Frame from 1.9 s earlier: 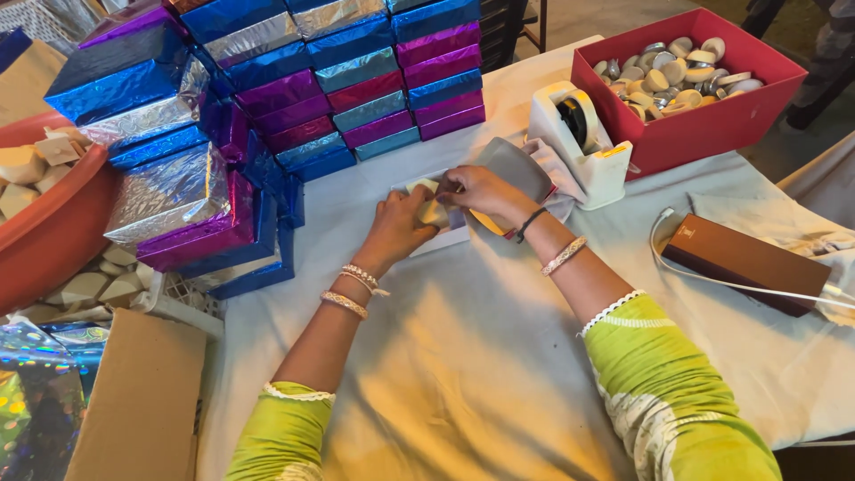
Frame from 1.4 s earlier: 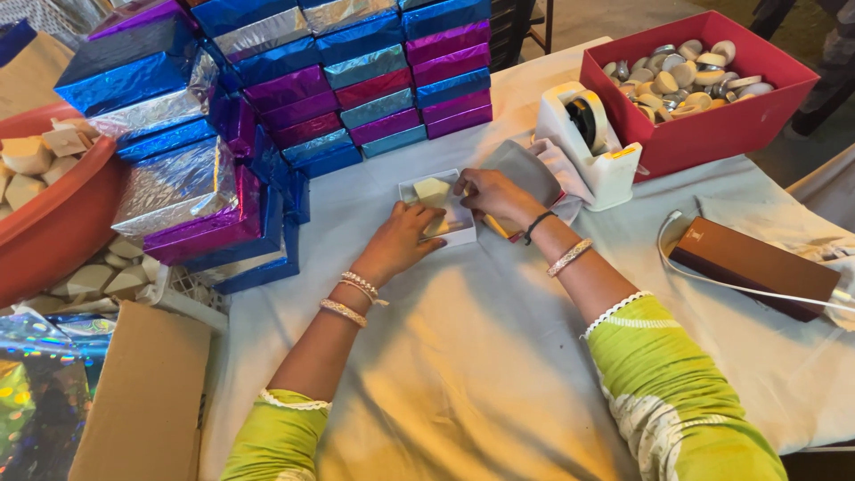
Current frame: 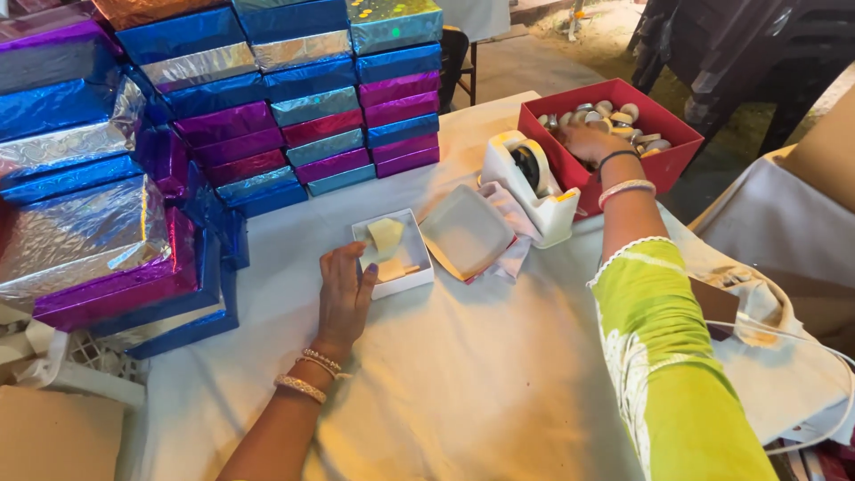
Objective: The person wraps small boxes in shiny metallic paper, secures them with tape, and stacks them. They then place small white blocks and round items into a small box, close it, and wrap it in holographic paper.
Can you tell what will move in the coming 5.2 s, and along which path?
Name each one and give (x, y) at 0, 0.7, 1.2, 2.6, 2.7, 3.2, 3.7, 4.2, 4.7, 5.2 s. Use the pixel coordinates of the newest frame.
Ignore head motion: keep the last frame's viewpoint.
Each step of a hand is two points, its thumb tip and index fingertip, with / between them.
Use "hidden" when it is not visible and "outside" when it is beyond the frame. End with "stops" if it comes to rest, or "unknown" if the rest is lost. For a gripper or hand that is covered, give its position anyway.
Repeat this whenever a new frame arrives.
pale pink cloth: (512, 220) (512, 220) (512, 220) (512, 220) (512, 220) (512, 220) (512, 220) (512, 220) (512, 220) (527, 244)
round silver tin: hidden (604, 105) (463, 137) (364, 260) (366, 259) (358, 255) (359, 255) (354, 259) (373, 245) (378, 252)
round silver tin: hidden hidden (493, 125) (405, 213) (402, 215) (521, 115) hidden hidden hidden hidden
round cream disc: hidden hidden hidden hidden hidden hidden hidden (566, 65) (378, 230) (394, 241)
left hand: (373, 267)/(363, 247) (370, 269)/(365, 255) (364, 255)/(368, 253) (378, 265)/(367, 233) (379, 264)/(360, 226) (383, 259)/(362, 226) (376, 252)/(367, 232) (370, 253)/(368, 240) (375, 239)/(382, 220) (402, 251)/(391, 226)
right hand: (558, 136)/(559, 121) (588, 113)/(591, 101) (472, 138)/(468, 126) (398, 206)/(391, 204) (394, 215)/(390, 217) (519, 118)/(530, 115) (591, 110)/(583, 102) (552, 77)/(572, 69) (388, 233)/(384, 223) (497, 172)/(502, 169)

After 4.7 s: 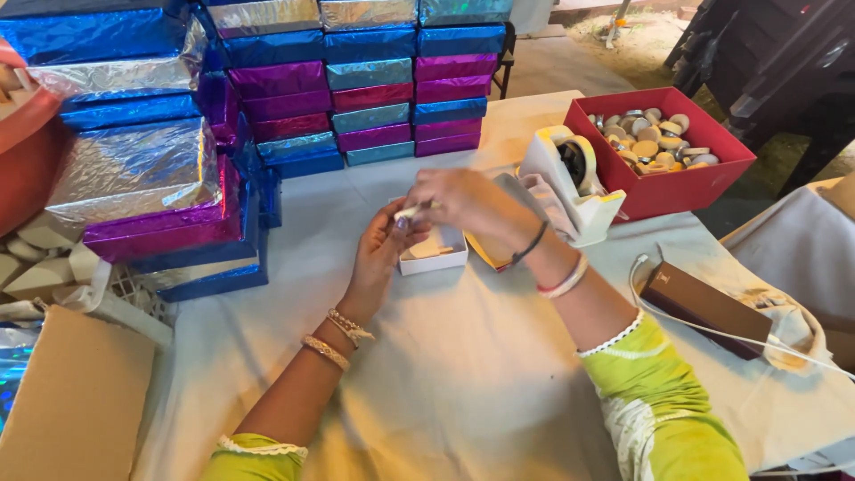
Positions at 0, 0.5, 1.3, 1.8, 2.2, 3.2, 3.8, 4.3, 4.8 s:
pale pink cloth: (549, 207) (546, 248) (484, 261) (509, 281) (550, 282) (598, 311) stops
round silver tin: (399, 227) (403, 235) hidden hidden hidden hidden hidden hidden (474, 208)
round cream disc: (407, 214) (419, 227) (457, 241) (482, 250) (482, 250) (458, 210) (455, 222) (452, 234) hidden
left hand: (403, 222)/(411, 204) (427, 237)/(419, 212) (425, 248)/(414, 226) (451, 261)/(447, 248) (456, 280)/(471, 265) (460, 220)/(452, 215) (443, 233)/(442, 235) (446, 228)/(444, 221) (482, 221)/(477, 196)
right hand: (417, 218)/(414, 208) (525, 173)/(530, 171) (423, 239)/(422, 233) (482, 235)/(469, 228) (545, 215)/(540, 199) (522, 195)/(533, 177) (487, 190)/(485, 185) (480, 253)/(476, 232) (469, 210)/(476, 204)

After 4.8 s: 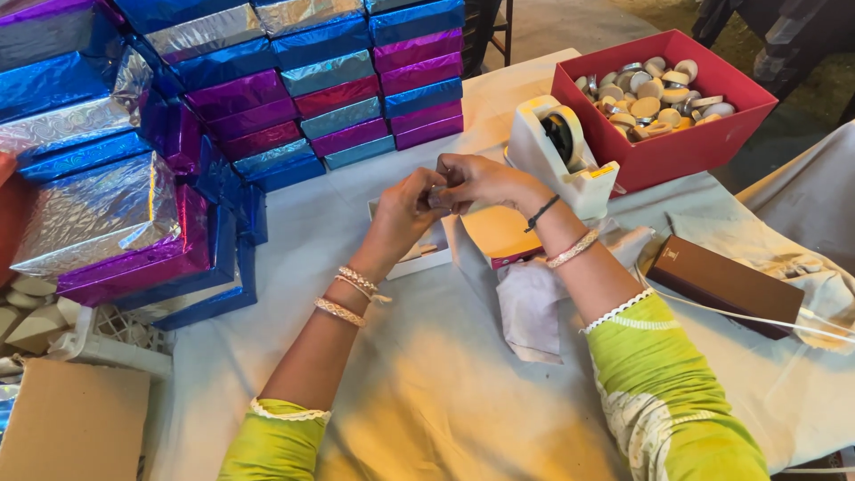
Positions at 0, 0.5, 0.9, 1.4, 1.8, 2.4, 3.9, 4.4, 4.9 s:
floral box lid with pink edge: (500, 234) (500, 234) (500, 234) (500, 234) (500, 234) (500, 234) (492, 190) (377, 201) (404, 216)
round silver tin: (434, 198) (422, 204) (422, 224) (422, 228) (422, 230) (422, 230) (419, 230) hidden hidden
left hand: (447, 210)/(438, 184) (425, 221)/(430, 193) (415, 240)/(429, 217) (412, 242)/(426, 226) (417, 249)/(433, 227) (419, 245)/(429, 221) (366, 254)/(348, 226) (352, 229)/(325, 188) (381, 216)/(368, 193)
right hand: (435, 199)/(445, 190) (434, 181)/(439, 187) (437, 188)/(443, 191) (441, 186)/(446, 189) (442, 186)/(447, 189) (459, 175)/(465, 176) (489, 179)/(505, 185) (413, 166)/(406, 153) (427, 194)/(427, 172)

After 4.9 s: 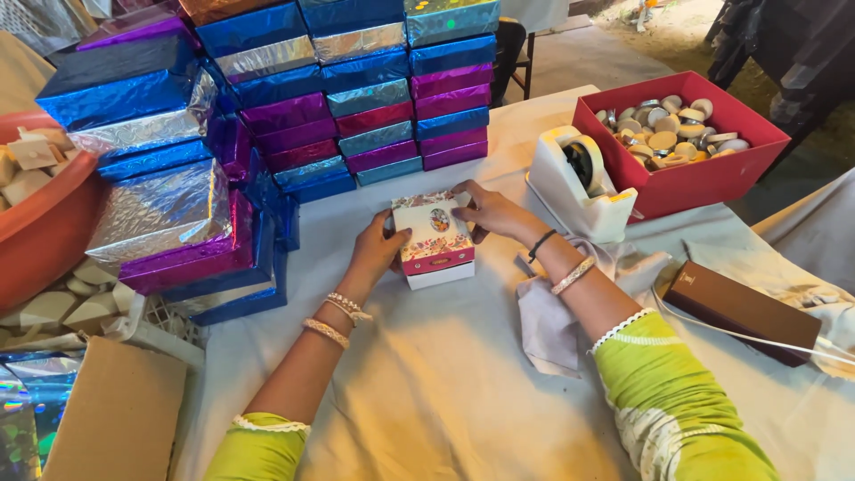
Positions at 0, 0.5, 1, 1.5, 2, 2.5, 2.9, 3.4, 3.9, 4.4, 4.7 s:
small white box base: (441, 275) (441, 275) (460, 269) hidden hidden hidden hidden hidden hidden hidden hidden
floral box lid with pink edge: (432, 231) (433, 239) (438, 235) (431, 237) (418, 241) (431, 229) (431, 232) (429, 232) (437, 227) (379, 271) (403, 237)
blue holographic wrapping sheet: hidden hidden hidden hidden outside outside outside outside hidden (315, 328) (343, 319)
left hand: (408, 231)/(396, 210) (417, 245)/(398, 218) (437, 278)/(438, 237) (438, 295)/(434, 238) (383, 317)/(373, 295) outside outside outside (17, 227)/outside (475, 298)/(471, 292) (487, 309)/(480, 298)
right hand: (454, 212)/(454, 192) (452, 226)/(449, 206) (455, 238)/(449, 208) (461, 252)/(450, 213) (459, 242)/(436, 205) (463, 216)/(455, 181) (464, 219)/(458, 182) (463, 217)/(456, 181) (473, 212)/(464, 178) (406, 268)/(376, 231) (413, 270)/(395, 251)

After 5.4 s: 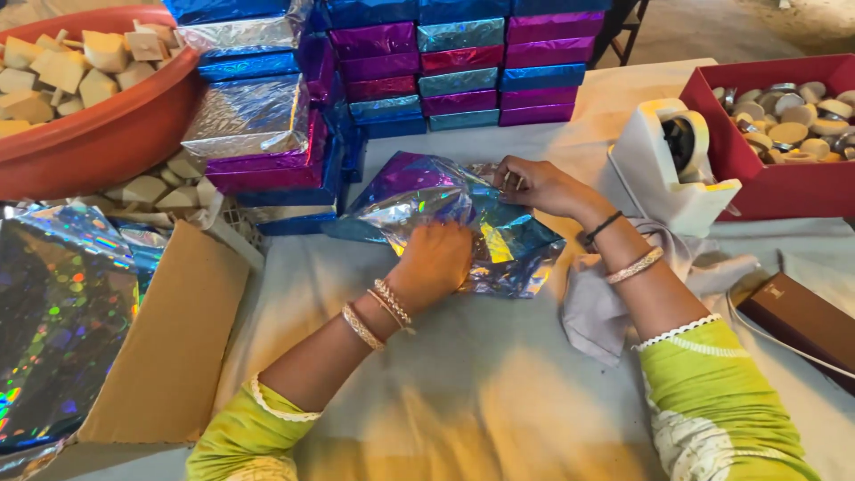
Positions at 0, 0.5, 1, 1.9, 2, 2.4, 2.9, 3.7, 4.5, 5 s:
floral box lid with pink edge: (484, 174) (484, 174) (484, 174) (528, 171) (528, 172) (530, 177) (532, 182) (544, 194) (545, 174) (584, 97)
blue holographic wrapping sheet: (454, 220) (446, 213) (451, 227) (448, 233) (443, 231) (441, 224) (440, 223) (440, 236) (444, 231) (468, 213)
left hand: (470, 258)/(465, 247) (533, 255)/(519, 216) (508, 239)/(499, 195) (516, 255)/(531, 211) (515, 252)/(526, 208) (518, 254)/(526, 203) (519, 257)/(521, 204) (513, 250)/(492, 192) (518, 261)/(500, 193) (551, 235)/(517, 195)
right hand: (504, 197)/(500, 186) (527, 211)/(506, 186) (536, 225)/(501, 177) (533, 185)/(530, 169) (530, 190)/(529, 172) (525, 177)/(517, 169) (526, 178)/(527, 154) (529, 198)/(520, 160) (550, 162)/(560, 150) (611, 89)/(598, 77)

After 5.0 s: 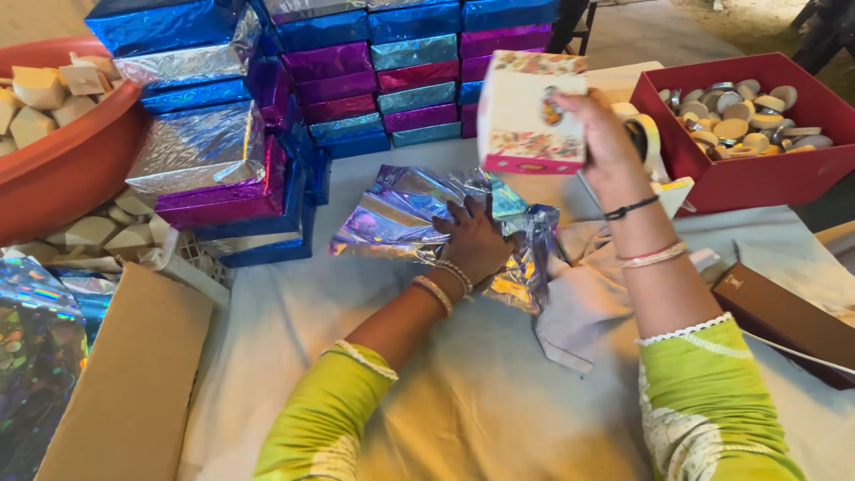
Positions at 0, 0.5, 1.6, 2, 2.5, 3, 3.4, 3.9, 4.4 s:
small white box base: hidden hidden (465, 153) (481, 196) (478, 205) (471, 215) (471, 215) (463, 214) (469, 210)
floral box lid with pink edge: (534, 112) (456, 181) (461, 165) (490, 218) (477, 239) (478, 250) (478, 250) (470, 252) (464, 252)
blue holographic wrapping sheet: (438, 227) (411, 230) (454, 234) (473, 242) (471, 247) (472, 252) (465, 237) stops
left hand: (521, 243)/(484, 206) (518, 224)/(503, 202) (503, 294)/(501, 292) (455, 232)/(447, 234) (387, 217)/(377, 185) (393, 226)/(384, 192) (367, 257)/(373, 240) (451, 236)/(423, 193) (450, 231)/(431, 193)
right hand: (562, 100)/(550, 88) (472, 166)/(484, 162) (484, 187)/(497, 148) (494, 209)/(496, 179) (499, 212)/(486, 191) (516, 203)/(491, 173) (534, 177)/(518, 159) (525, 195)/(515, 170) (521, 193)/(517, 161)

